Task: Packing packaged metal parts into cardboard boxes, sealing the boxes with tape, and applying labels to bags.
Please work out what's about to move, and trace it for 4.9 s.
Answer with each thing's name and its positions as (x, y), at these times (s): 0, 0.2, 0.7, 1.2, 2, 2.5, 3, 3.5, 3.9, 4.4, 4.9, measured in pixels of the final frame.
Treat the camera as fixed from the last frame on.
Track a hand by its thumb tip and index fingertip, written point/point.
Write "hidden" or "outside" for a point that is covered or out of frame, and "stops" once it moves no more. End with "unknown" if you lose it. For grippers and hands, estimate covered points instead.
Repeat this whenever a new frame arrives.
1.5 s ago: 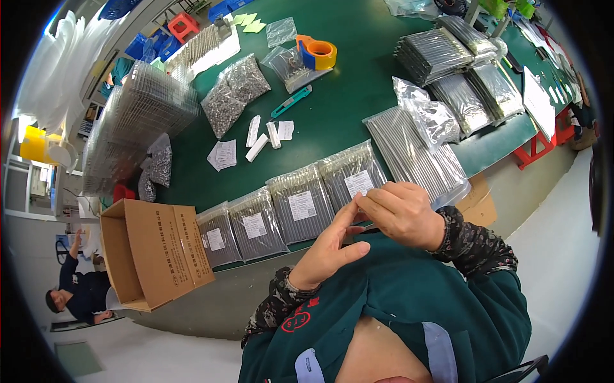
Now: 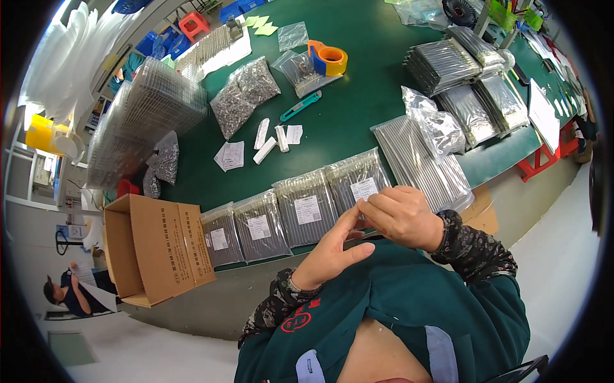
left hand: (372, 250)/(365, 203) (372, 251)/(366, 205) (371, 249)/(364, 205) (354, 224)/(348, 199) (319, 247)/(324, 242) (265, 300)/(260, 298) (247, 315)/(246, 308) (250, 319)/(245, 317) stops
right hand: (373, 220)/(366, 204) (373, 222)/(365, 207) (368, 213)/(370, 208) (365, 204)/(358, 207) (328, 246)/(329, 248) (279, 298)/(280, 298) (263, 312)/(259, 313) (257, 315)/(253, 316) (269, 324)/(249, 317) (270, 326)/(250, 315) (270, 331)/(250, 314)

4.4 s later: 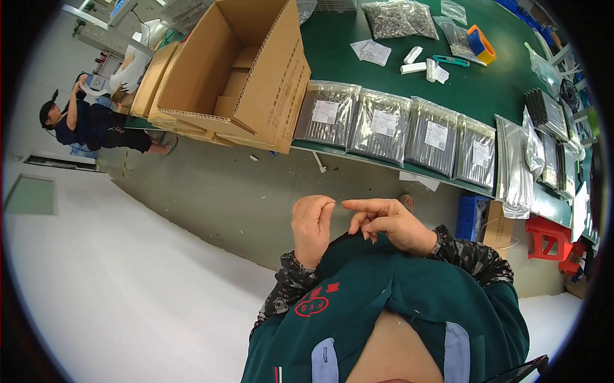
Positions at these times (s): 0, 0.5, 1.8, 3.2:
left hand: (334, 207)/(331, 204) (342, 208)/(342, 203) (347, 206)/(339, 185) (339, 203)/(354, 187)
right hand: (369, 228)/(344, 206) (369, 235)/(343, 206) (359, 209)/(365, 202) (369, 210)/(367, 206)

